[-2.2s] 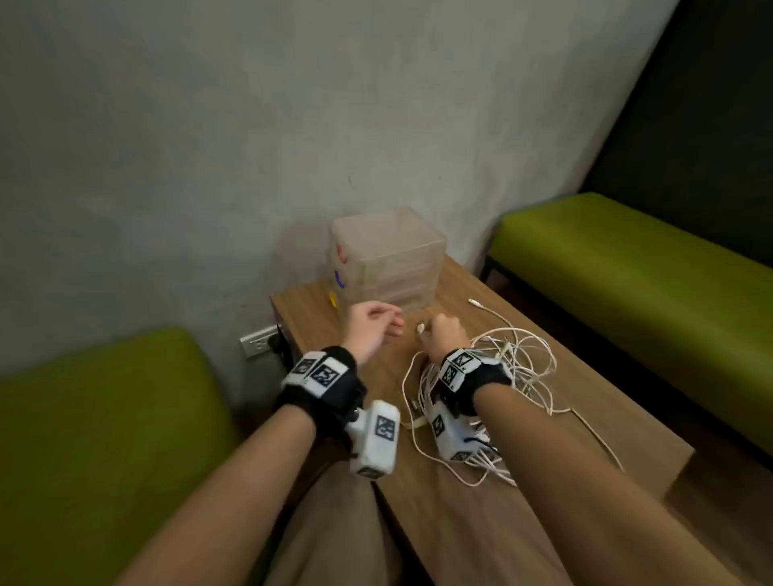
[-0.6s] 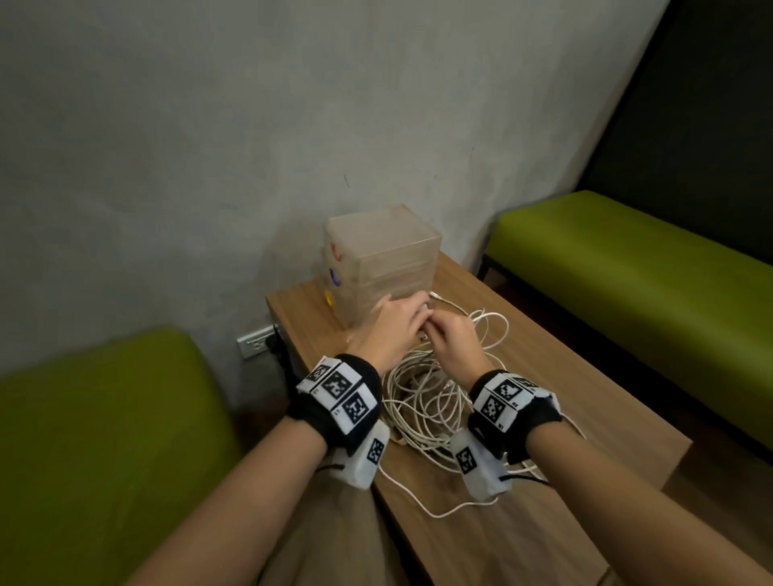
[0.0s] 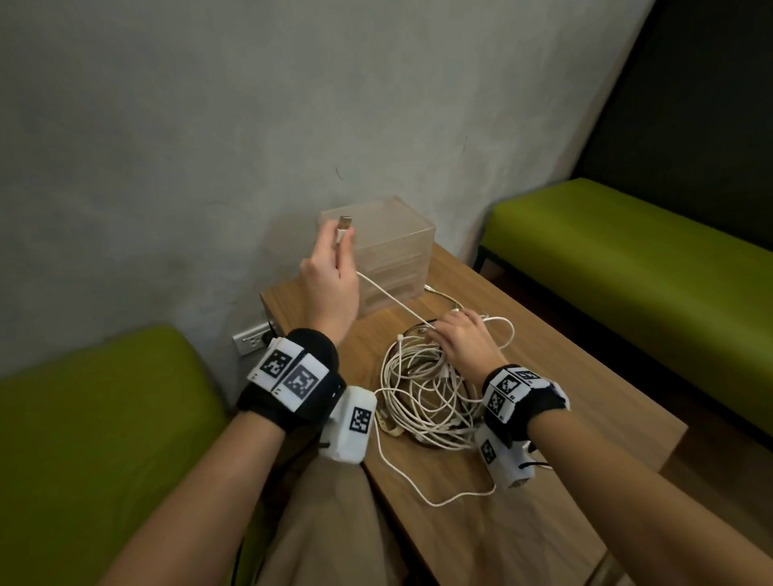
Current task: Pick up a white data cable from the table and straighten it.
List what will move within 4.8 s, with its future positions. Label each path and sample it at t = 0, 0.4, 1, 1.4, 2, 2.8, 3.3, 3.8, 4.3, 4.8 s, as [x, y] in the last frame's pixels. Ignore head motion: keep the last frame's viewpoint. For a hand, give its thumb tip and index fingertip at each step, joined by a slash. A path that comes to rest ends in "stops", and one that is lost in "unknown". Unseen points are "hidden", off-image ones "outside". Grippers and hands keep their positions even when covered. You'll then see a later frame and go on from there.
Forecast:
white USB data cable: [389, 296] [377, 299] [427, 334] [416, 339] [399, 311] [408, 324] [398, 300] [385, 290] [412, 324] [413, 316]
black data cable: hidden [429, 320] [429, 320] [427, 320] [427, 309] [421, 301] [429, 310] [421, 299] [430, 300] [427, 304]
tangled bundle of white cables: [429, 387] [426, 388] [438, 399] [435, 401] [424, 381] [426, 392] [431, 390] [425, 377] [433, 383] [433, 382]
left hand: [343, 228]/[348, 230] [347, 238]/[355, 249] [432, 323]/[429, 333] [429, 344]/[425, 339] [409, 311]/[404, 304] [433, 324]/[431, 328] [407, 301]/[400, 318] [379, 274]/[379, 291] [433, 326]/[428, 333] [425, 319]/[426, 328]
right hand: [429, 332]/[429, 340] [426, 333]/[427, 337] [430, 346]/[432, 330] [438, 351]/[434, 335] [435, 345]/[440, 334] [434, 330]/[430, 319] [417, 339]/[429, 342] [419, 344]/[423, 347] [426, 341]/[424, 343] [427, 352]/[431, 354]

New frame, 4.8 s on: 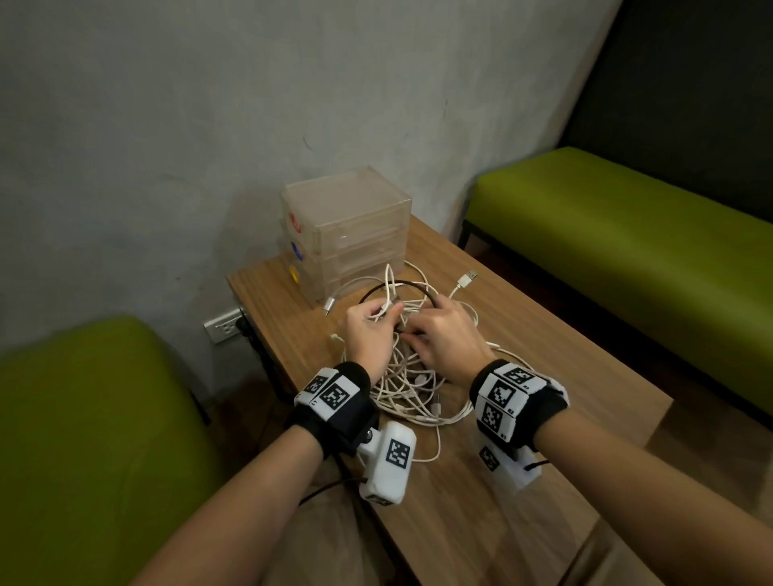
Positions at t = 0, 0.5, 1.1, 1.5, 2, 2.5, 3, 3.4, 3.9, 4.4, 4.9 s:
white USB data cable: [388, 296] [392, 305] [409, 269] [418, 265] [418, 284] [402, 264] [411, 267] [387, 302] [383, 303] [379, 304] [375, 305]
black data cable: [402, 283] [420, 292] [402, 274] [414, 275] [428, 308] [407, 298] [417, 294] [404, 303] [401, 301] [401, 304] [414, 307]
tangled bundle of white cables: [413, 365] [420, 358] [412, 355] [415, 364] [424, 354] [424, 363] [428, 355] [412, 364] [407, 362] stops
left hand: [400, 300]/[402, 309] [395, 298]/[395, 287] [411, 309]/[407, 295] [419, 332]/[413, 313] [400, 342]/[409, 331] [434, 317]/[425, 319] [409, 317]/[408, 301] [386, 303]/[390, 288] [388, 334]/[399, 303] [397, 318]/[384, 299] [379, 312]/[384, 303]
right hand: [404, 335]/[408, 337] [413, 340]/[422, 346] [414, 303]/[411, 315] [434, 289]/[426, 309] [467, 270]/[452, 288] [427, 264]/[423, 286] [459, 259]/[449, 279] [410, 331]/[425, 330] [410, 293]/[422, 295] [418, 268]/[412, 278] [406, 330]/[410, 326]

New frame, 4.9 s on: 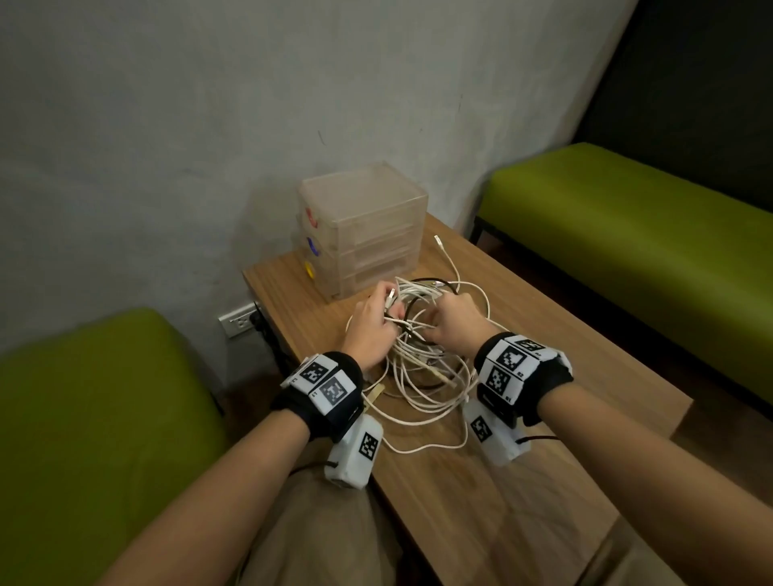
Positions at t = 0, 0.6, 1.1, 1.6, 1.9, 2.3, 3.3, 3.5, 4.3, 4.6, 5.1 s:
white USB data cable: [391, 300] [391, 301] [391, 302] [384, 304] [379, 306] [387, 293] [393, 313] [397, 326] [403, 315] [392, 314] [423, 255]
black data cable: [430, 302] [420, 326] [427, 321] [415, 325] [409, 320] [417, 322] [415, 337] [417, 339] [426, 297] [412, 328] [405, 349]
tangled bundle of white cables: [426, 353] [430, 360] [432, 338] [432, 340] [434, 340] [438, 330] [437, 333] [440, 332] [444, 322] [445, 319] [435, 324]
left hand: [395, 307]/[400, 299] [414, 330]/[410, 326] [400, 310]/[401, 300] [389, 295]/[386, 301] [401, 303]/[400, 319] [398, 290]/[412, 291] [421, 310]/[408, 317] [421, 324]/[408, 320] [418, 302]/[426, 295] [403, 298]/[411, 296] [370, 277]/[373, 264]
right hand: [422, 326]/[426, 322] [418, 306]/[425, 311] [438, 289]/[455, 296] [441, 287]/[447, 287] [441, 306]/[453, 309] [446, 300]/[447, 311] [438, 291]/[438, 293] [430, 289]/[432, 295] [488, 272]/[480, 273] [502, 260]/[502, 262] [490, 259]/[479, 258]

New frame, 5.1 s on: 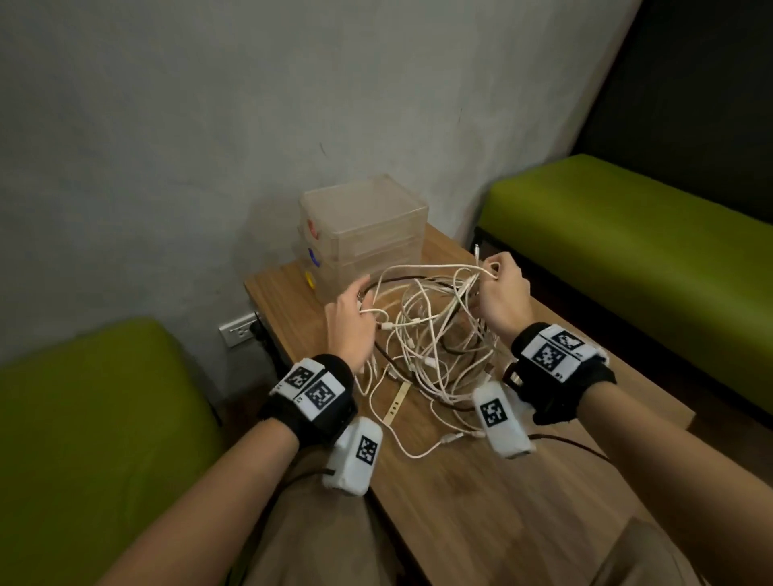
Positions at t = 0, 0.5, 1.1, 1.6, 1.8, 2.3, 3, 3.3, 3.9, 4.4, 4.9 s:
white USB data cable: [423, 267] [439, 274] [393, 295] [437, 212] [389, 257] [267, 272] [329, 275] [222, 289] [290, 358] [279, 331] [304, 361]
black data cable: [405, 362] [431, 350] [361, 327] stops
tangled bundle of white cables: [435, 336] [451, 352] [441, 349] [445, 338] [439, 330] stops
left hand: [370, 289]/[373, 275] [451, 295]/[450, 279] [411, 264]/[418, 268] [448, 317]/[452, 327] [383, 286]/[386, 293] [273, 256]/[294, 260] [328, 293]/[340, 287] [193, 225]/[211, 214] [279, 235]/[288, 214] [277, 205]/[286, 189] [296, 219]/[313, 221]
right hand: [490, 272]/[478, 270] [451, 222]/[450, 231] [424, 284]/[424, 271] [452, 177]/[447, 173] [427, 234]/[418, 244] [327, 341]/[324, 317] [361, 290]/[357, 295] [279, 376]/[281, 373] [275, 315]/[309, 211] [287, 337]/[267, 303] [290, 314]/[287, 282]

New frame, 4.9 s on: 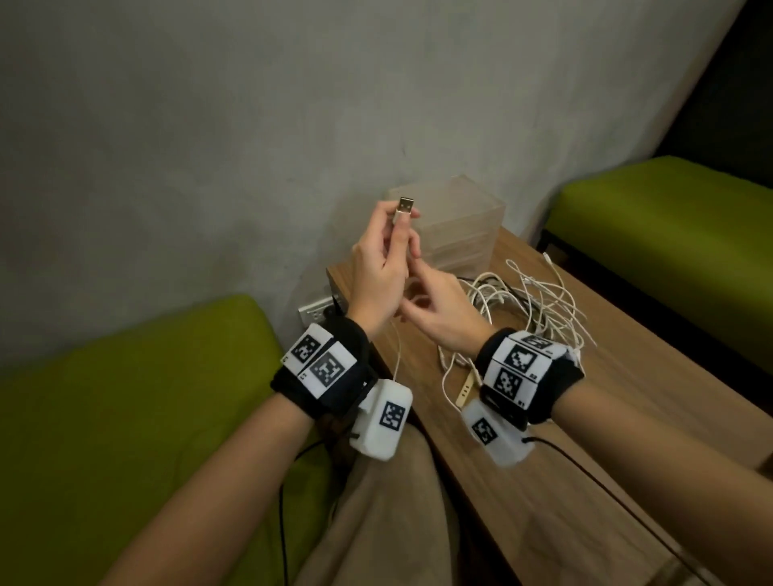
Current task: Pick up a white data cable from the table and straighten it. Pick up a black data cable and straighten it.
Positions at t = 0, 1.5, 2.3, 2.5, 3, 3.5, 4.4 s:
white USB data cable: [399, 332] [476, 340] [446, 350] [416, 276] [453, 260] [461, 255] [347, 197]
white USB data cable: [447, 389] [477, 436] [465, 333] [435, 273] [455, 297] [474, 277] [455, 228]
left hand: [405, 210]/[419, 212] [482, 333]/[490, 344] [454, 314]/[477, 326] [419, 260]/[439, 276] [458, 257]/[469, 282] [469, 253]/[465, 263] [350, 196]/[371, 212]
right hand: [387, 292]/[384, 265] [507, 426]/[506, 410] [459, 314]/[470, 302] [439, 320]/[442, 301] [461, 293]/[454, 306] [471, 305]/[474, 313] [415, 315]/[417, 321]

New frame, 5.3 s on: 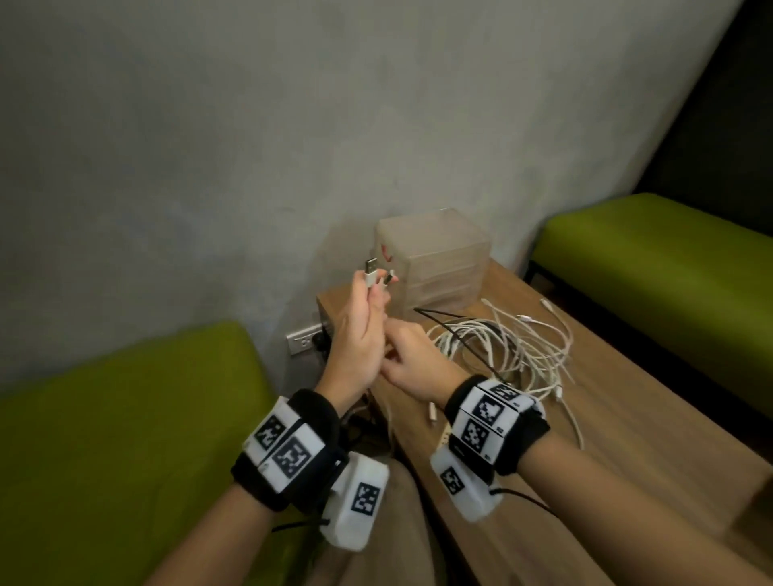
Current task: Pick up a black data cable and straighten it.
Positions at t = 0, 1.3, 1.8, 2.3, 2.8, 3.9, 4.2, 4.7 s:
white USB data cable: [373, 284] [452, 292] [450, 310] [379, 205] [446, 270] [434, 172] [429, 165] [460, 290]
white USB data cable: [389, 284] [471, 289] [463, 304] [408, 306] hidden [462, 265] [469, 262] [469, 280]
black data cable: [457, 336] [477, 353] [473, 327] [421, 313] [473, 325] [494, 227] [502, 220] [489, 371]
left hand: [381, 287]/[397, 279] [464, 299]/[472, 300] [469, 312]/[481, 314] [392, 200]/[408, 223] [452, 278]/[466, 292] [450, 175]/[463, 196] [451, 169]/[464, 193] [471, 294]/[486, 299]
right hand: [366, 347]/[360, 340] [473, 366]/[482, 352] [456, 316]/[485, 290] [420, 337]/[418, 319] [458, 277]/[461, 267] [442, 360]/[451, 331] [438, 338]/[439, 330] [464, 299]/[465, 314]

